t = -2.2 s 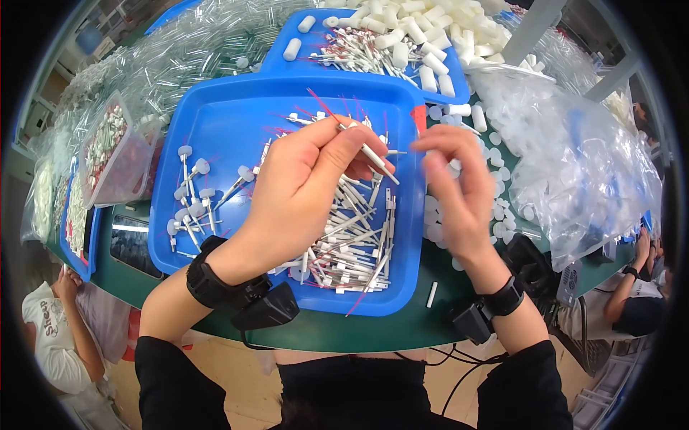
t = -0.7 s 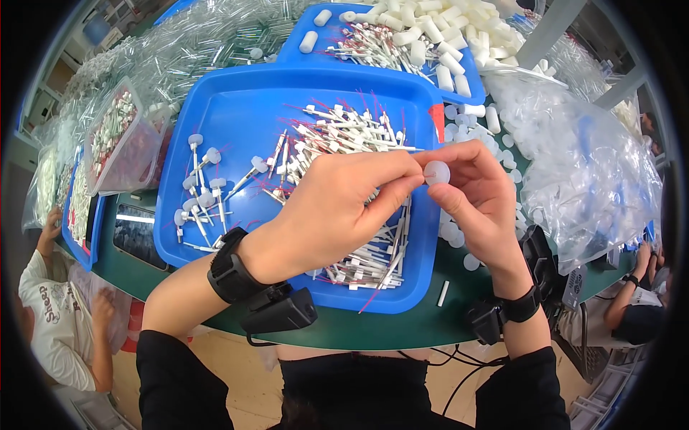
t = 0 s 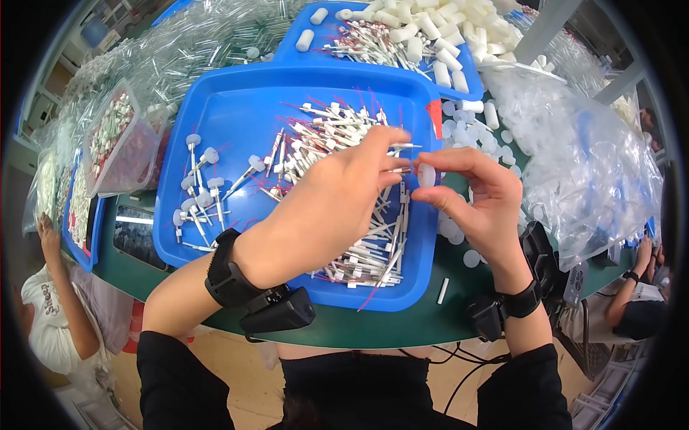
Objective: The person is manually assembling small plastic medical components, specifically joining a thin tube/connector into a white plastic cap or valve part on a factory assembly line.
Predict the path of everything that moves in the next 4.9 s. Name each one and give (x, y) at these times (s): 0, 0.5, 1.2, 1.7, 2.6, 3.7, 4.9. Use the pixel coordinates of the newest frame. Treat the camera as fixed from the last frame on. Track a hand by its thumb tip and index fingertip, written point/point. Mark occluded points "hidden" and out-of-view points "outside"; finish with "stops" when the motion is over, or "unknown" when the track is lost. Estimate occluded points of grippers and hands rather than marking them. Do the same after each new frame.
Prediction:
white tube with red wires: (398, 171) (403, 187) (366, 123) (298, 140) (227, 165) (227, 165) hidden
round translucent white cap: (426, 175) (414, 187) (381, 116) (251, 111) (224, 141) (224, 141) hidden
white tube with red wires: hidden hidden (390, 148) (422, 127) (380, 206) (379, 165) hidden
round translucent white cap: hidden hidden hidden hidden hidden (427, 160) (414, 171)
left hand: (397, 177)/(410, 151) (383, 193)/(396, 184) (359, 132)/(357, 128) (247, 113)/(229, 114) (368, 204)/(374, 196) (397, 178)/(399, 172) (389, 173)/(392, 164)
right hand: (420, 196)/(426, 165) (410, 203)/(414, 173) (411, 159)/(411, 143) (438, 144)/(437, 138) (460, 142)/(467, 134) (433, 179)/(434, 129) (408, 187)/(402, 152)

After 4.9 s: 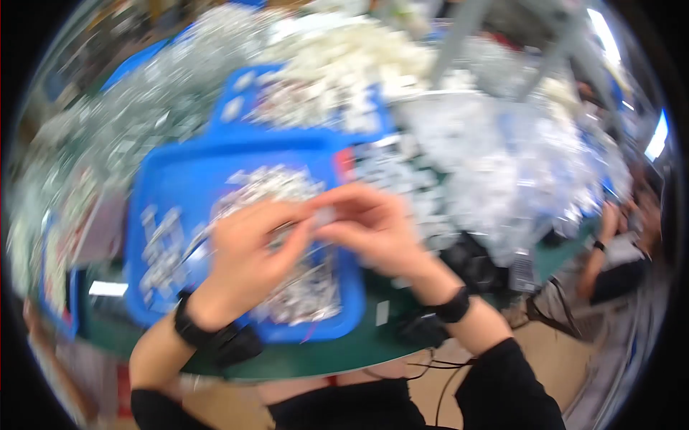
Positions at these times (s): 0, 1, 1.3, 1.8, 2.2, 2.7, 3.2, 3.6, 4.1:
round translucent white cap: (323, 216) (302, 219) (298, 224) (293, 222) (295, 220) (295, 225) (259, 192) (232, 166) (187, 222)
left hand: (301, 223)/(303, 215) (276, 222)/(276, 220) (273, 228)/(276, 227) (270, 228)/(276, 224) (271, 224)/(276, 220) (272, 229)/(279, 226) (265, 204)/(259, 202) (229, 179)/(223, 179) (276, 200)/(277, 194)
right hand: (321, 231)/(310, 202) (302, 234)/(300, 210) (301, 238)/(299, 219) (299, 238)/(294, 215) (299, 233)/(294, 211) (298, 237)/(292, 216) (386, 169)/(397, 163) (399, 170)/(404, 154) (365, 169)/(363, 160)

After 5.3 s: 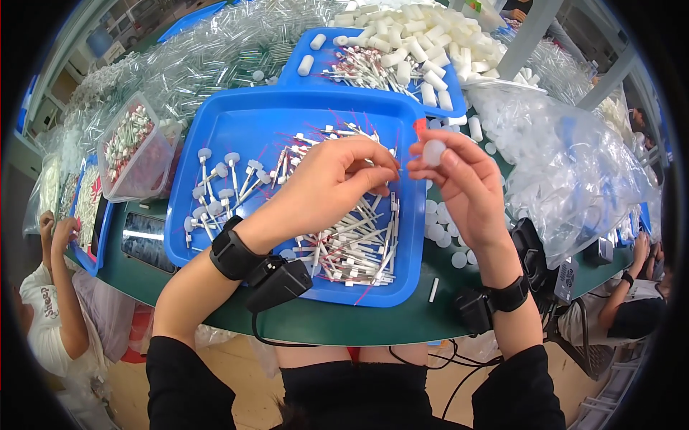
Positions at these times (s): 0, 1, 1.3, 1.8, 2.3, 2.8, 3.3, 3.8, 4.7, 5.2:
white tube with red wires: (371, 164) hidden hidden (389, 171) (394, 175) (399, 179) hidden hidden hidden hidden
round translucent white cap: (434, 153) (375, 166) (375, 164) (401, 168) (402, 180) (410, 178) (405, 178) (254, 149) hidden hidden
left hand: (389, 173)/(393, 178) (349, 176)/(365, 165) (349, 164)/(356, 158) (382, 172)/(384, 169) (378, 184)/(380, 182) (384, 178)/(385, 179) (387, 179)/(392, 173) (246, 170)/(243, 155) (372, 126)/(357, 92) (371, 122)/(386, 115)
right hand: (443, 159)/(419, 136) (381, 183)/(383, 153) (387, 179)/(388, 155) (407, 183)/(400, 154) (407, 192)/(399, 167) (413, 193)/(408, 162) (411, 190)/(406, 161) (430, 145)/(426, 120) (391, 138)/(393, 138) (445, 140)/(449, 134)

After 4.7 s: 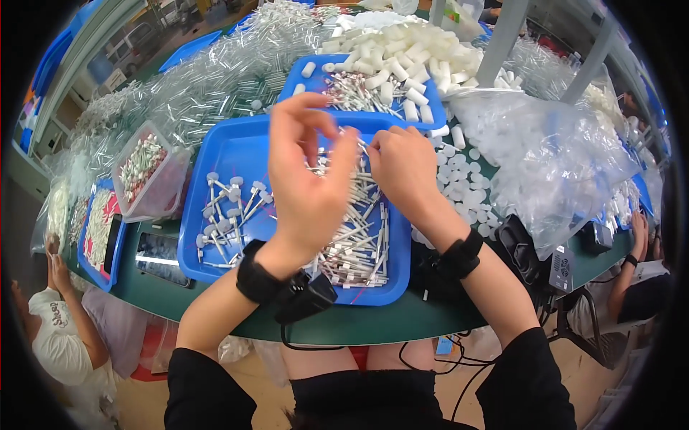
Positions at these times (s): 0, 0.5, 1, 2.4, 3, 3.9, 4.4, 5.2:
white tube with red wires: (362, 143) (360, 149) hidden hidden hidden (386, 177) (385, 178) (386, 171)
round translucent white cap: hidden hidden (434, 153) (399, 164) (404, 164) (399, 175) (396, 177) (400, 171)
left hand: (349, 143)/(333, 115) (352, 140)/(367, 131) (373, 156)/(386, 160) (381, 177)/(383, 169) (382, 179)/(382, 173) (374, 181)/(381, 176) (371, 186)/(383, 177) (376, 171)/(380, 167)
right hand: (376, 152)/(377, 152) (426, 148)/(430, 143) (421, 152)/(428, 147) (402, 178)/(398, 152) (407, 183)/(400, 154) (403, 187)/(398, 162) (401, 188)/(393, 168) (403, 181)/(397, 158)

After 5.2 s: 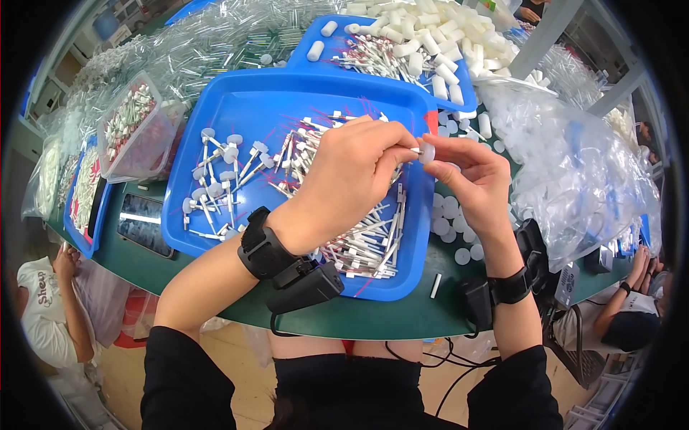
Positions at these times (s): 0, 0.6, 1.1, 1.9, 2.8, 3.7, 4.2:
white tube with red wires: (415, 150) (416, 157) (403, 132) (226, 137) stops
round translucent white cap: (427, 153) (426, 158) (413, 134) (246, 129) stops
white tube with red wires: hidden hidden hidden (395, 110) (377, 141) (393, 144) (401, 146)
round translucent white cap: hidden hidden hidden hidden (469, 140) (423, 147) (426, 147)
left hand: (402, 149)/(407, 145) (398, 154)/(414, 151) (387, 133)/(390, 127) (390, 97)/(393, 98) (407, 140)/(409, 143) (405, 152)/(410, 146) (393, 150)/(409, 120)
right hand: (430, 164)/(427, 138) (424, 168)/(422, 142) (428, 156)/(424, 130) (395, 120)/(395, 126) (453, 143)/(463, 133) (423, 163)/(425, 133) (423, 164)/(429, 136)

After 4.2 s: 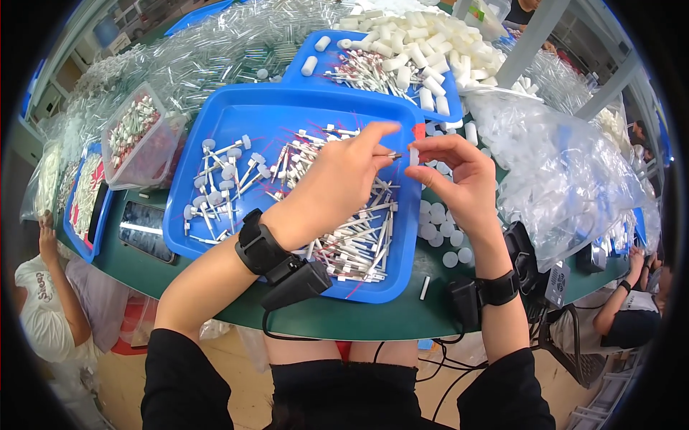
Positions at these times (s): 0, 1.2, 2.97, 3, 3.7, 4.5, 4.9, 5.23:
white tube with red wires: hidden (370, 179) (380, 159) (380, 159) (397, 158) hidden hidden hidden
round translucent white cap: hidden hidden (421, 154) (421, 154) (415, 158) (403, 166) stops
left hand: (383, 160)/(397, 131) (271, 109)/(253, 103) (401, 157)/(402, 154) (401, 157)/(402, 154) (394, 159)/(407, 131) (368, 176)/(387, 165) (377, 169)/(388, 169) (384, 162)/(389, 164)
right hand: (411, 173)/(416, 146) (389, 185)/(394, 176) (429, 164)/(423, 135) (429, 165)/(423, 136) (419, 171)/(416, 144) (408, 174)/(403, 155) stops

